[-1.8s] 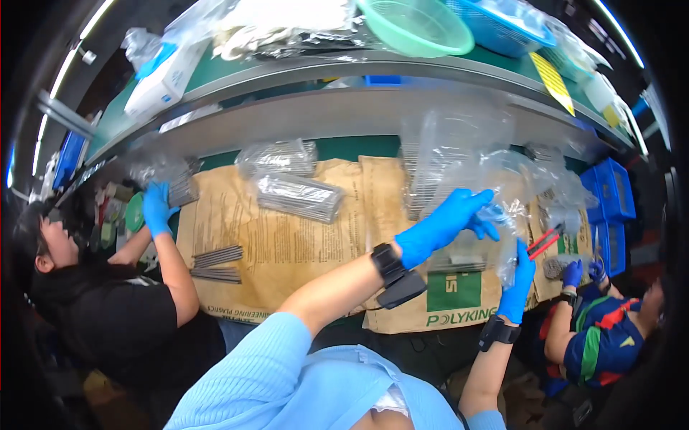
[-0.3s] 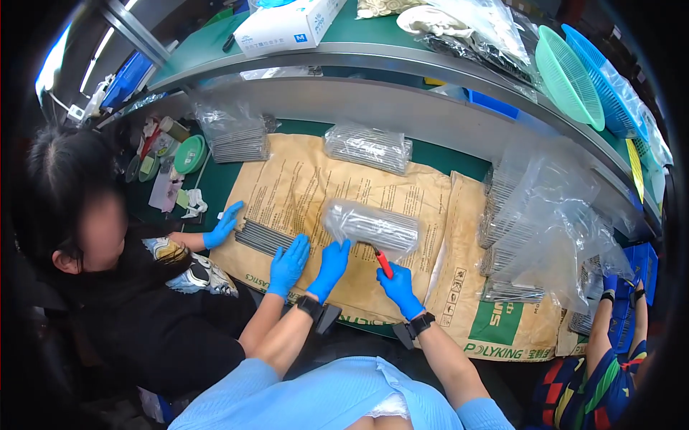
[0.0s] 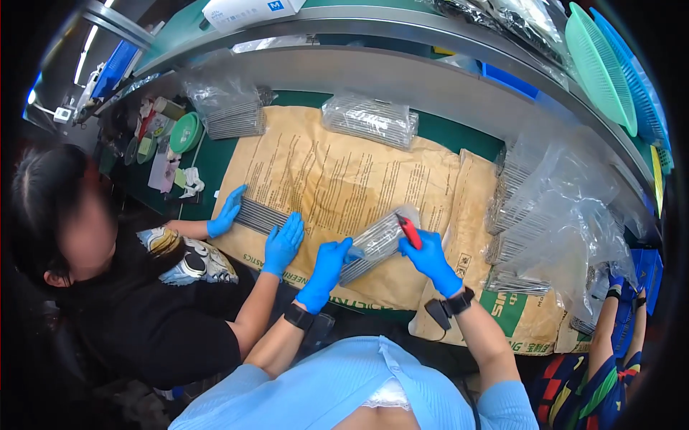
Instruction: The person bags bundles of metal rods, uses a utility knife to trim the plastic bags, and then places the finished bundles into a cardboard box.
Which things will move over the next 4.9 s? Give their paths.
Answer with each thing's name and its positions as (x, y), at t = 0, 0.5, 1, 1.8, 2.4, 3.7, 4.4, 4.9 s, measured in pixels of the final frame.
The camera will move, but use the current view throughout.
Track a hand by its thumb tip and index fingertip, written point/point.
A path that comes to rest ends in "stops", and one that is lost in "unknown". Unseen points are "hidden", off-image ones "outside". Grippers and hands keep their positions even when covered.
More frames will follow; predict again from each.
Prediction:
red utility knife: (410, 231) (395, 198) (386, 250) (382, 279) (359, 264) (430, 210) (568, 155) (522, 227)
bagged bundle of metal rods: (375, 244) (355, 226) (361, 230) (370, 236) (370, 235) (376, 260) (463, 134) (461, 166)
left hand: (350, 243)/(349, 259) (323, 212)/(326, 219) (354, 211)/(365, 208) (363, 235)/(368, 230) (370, 215)/(377, 209) (315, 223)/(321, 225) (445, 75)/(452, 79) (372, 109)/(363, 92)
right hand: (400, 243)/(403, 245) (389, 211)/(393, 205) (388, 262)/(386, 258) (384, 292)/(380, 287) (354, 275)/(355, 273) (414, 211)/(414, 218) (561, 139)/(556, 149) (508, 207)/(506, 203)

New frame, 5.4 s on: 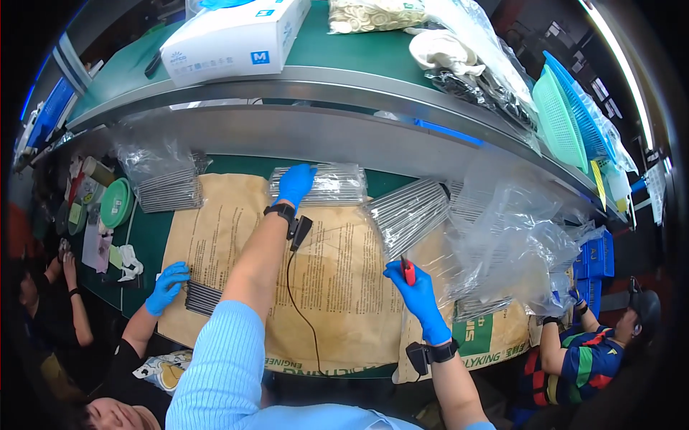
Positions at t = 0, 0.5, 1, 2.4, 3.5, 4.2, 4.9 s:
red utility knife: (408, 271) (348, 220) (336, 310) (486, 287) (472, 198) (348, 335) (415, 347)
bagged bundle of metal rods: (409, 215) (409, 215) (409, 215) (409, 215) (406, 187) stops
bagged bundle of metal rods: (320, 184) (313, 220) (316, 269) (329, 286) (329, 286) (316, 274) (332, 305)
left hand: (315, 171)/(305, 174) (320, 242)/(314, 242) (304, 284)/(298, 280) (390, 303)/(392, 309) (372, 150)/(381, 150) (273, 270)/(263, 277) (278, 331)/(285, 341)
right hand: (394, 273)/(392, 266) (345, 228)/(353, 218) (335, 313)/(342, 303) (481, 286)/(485, 285) (459, 189)/(451, 192) (331, 333)/(329, 335) (393, 349)/(398, 356)

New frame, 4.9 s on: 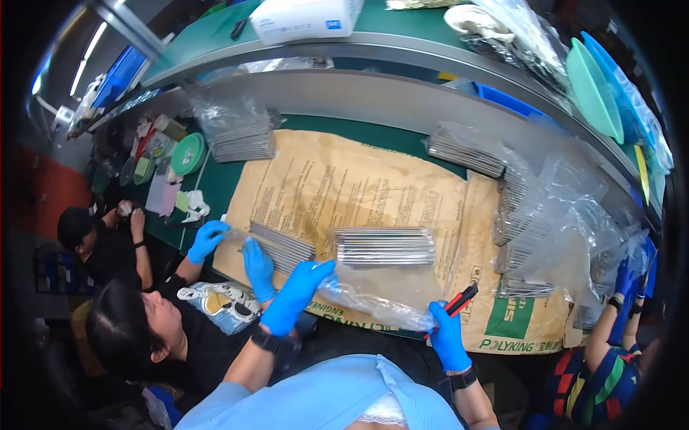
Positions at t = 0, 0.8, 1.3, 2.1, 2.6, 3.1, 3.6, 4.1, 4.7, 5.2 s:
red utility knife: (454, 305) (546, 162) (496, 249) (413, 344) (425, 372) (411, 392) (375, 386) (355, 395) (314, 387) (310, 393)
bagged bundle of metal rods: (384, 249) (475, 169) (464, 177) stops
left hand: (330, 264)/(334, 276) (444, 102)/(450, 112) (397, 254)/(393, 229) (363, 290)/(375, 274) (349, 292)/(363, 255) (357, 295)/(366, 258) (365, 308)/(366, 286) (376, 323)/(377, 305) (363, 342)/(361, 320) (345, 308)/(335, 290)
right hand: (433, 304)/(437, 312) (537, 153)/(536, 160) (490, 237)/(483, 234) (406, 346)/(411, 336) (422, 377)/(429, 368) (405, 394)/(413, 385) (374, 391)/(379, 382) (351, 400)/(356, 389) (308, 394)/(310, 383) (304, 395)/(305, 384)

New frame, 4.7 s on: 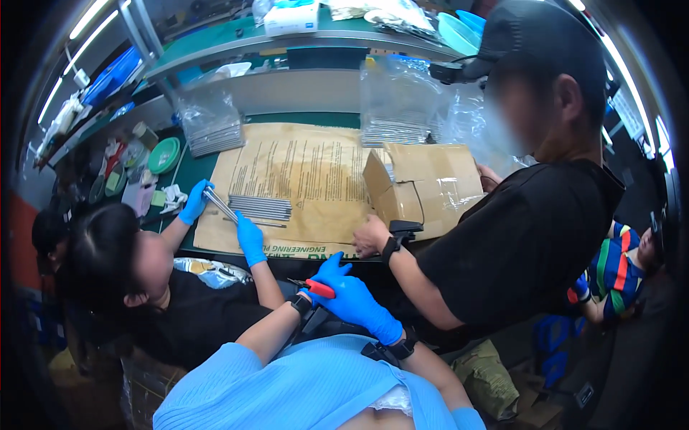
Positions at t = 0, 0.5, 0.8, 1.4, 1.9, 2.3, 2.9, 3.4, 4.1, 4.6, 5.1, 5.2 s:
red utility knife: (319, 288) (317, 287) (336, 289) (368, 376) outside outside outside outside outside (458, 416) (388, 385) (388, 385)
left hand: (349, 271)/(341, 255) (323, 259)/(310, 244) (325, 269)/(313, 251) (335, 251)/(322, 237) (355, 214)/(363, 218) (349, 190)/(357, 192) (390, 218)/(379, 197) (415, 237)/(389, 200) (390, 237)/(375, 223) (334, 286)/(333, 287) (331, 293)/(331, 293) (326, 291)/(325, 291)
right hand: (315, 298)/(314, 284) (312, 294)/(310, 277) (325, 301)/(325, 284) (355, 378)/(353, 360) outside outside/(453, 421) outside/(442, 409) outside/(449, 417) outside (434, 419)/(430, 407) (382, 394)/(391, 382) (381, 394)/(390, 383)

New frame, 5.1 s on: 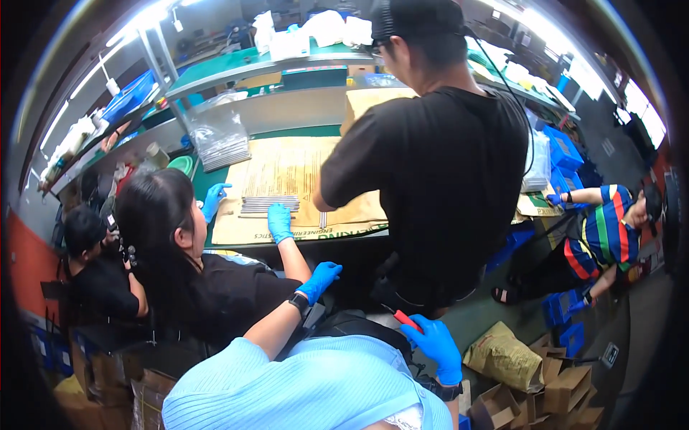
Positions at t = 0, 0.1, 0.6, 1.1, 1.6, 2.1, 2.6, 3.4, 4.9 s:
red utility knife: (407, 321) (406, 320) (394, 320) (400, 314) (410, 277) (432, 218) (432, 173) (408, 151) (421, 166)
left hand: (342, 266)/(341, 268) (337, 266)/(336, 268) (340, 265)/(339, 268) (344, 263)/(343, 265) (368, 200)/(361, 193) (400, 145)/(392, 139) (378, 145)/(375, 141) (389, 150)/(382, 157) (362, 169)/(362, 178)
right hand: (403, 328)/(409, 321) (402, 328)/(408, 321) (388, 329)/(394, 314) (394, 323)/(401, 309) (406, 285)/(411, 276) (427, 221)/(430, 220) (424, 176)/(428, 172) (404, 155)/(406, 157) (414, 166)/(417, 171)

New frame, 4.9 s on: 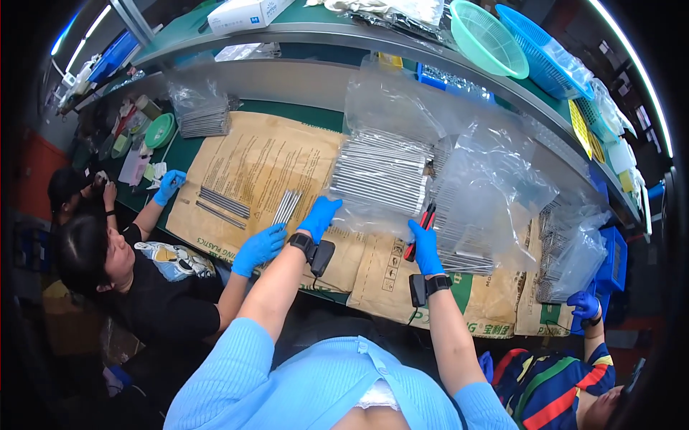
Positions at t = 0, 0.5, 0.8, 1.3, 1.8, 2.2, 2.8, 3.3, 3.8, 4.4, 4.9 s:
red utility knife: (422, 230) (436, 253) (446, 248) (395, 266) (398, 178) (389, 166) (402, 171) (399, 170) (414, 196) (455, 172) (480, 183)
bagged bundle of metal rods: (376, 193) (373, 215) (370, 228) (365, 248) (369, 240) stops
bagged bundle of metal rods: hidden (378, 185) (378, 185) (378, 185) (383, 187) (378, 185) (383, 189) (381, 193) (375, 198) stops
left hand: (340, 201)/(338, 211) (332, 205)/(335, 217) (326, 212)/(328, 223) (350, 246)/(340, 239) (371, 176)/(364, 172) (370, 178)/(367, 175) (371, 181)/(368, 178) (369, 199)/(366, 189) (347, 181)/(332, 174) (349, 137)/(345, 155) (333, 154)/(339, 157)
right hand: (411, 224)/(413, 233) (418, 254)/(422, 256) (423, 249)/(426, 253) (391, 272)/(399, 267) (407, 182)/(411, 182) (400, 167)/(398, 165) (413, 170)/(411, 170) (406, 179)/(406, 166) (418, 203)/(419, 198) (443, 170)/(448, 175) (463, 170)/(470, 163)

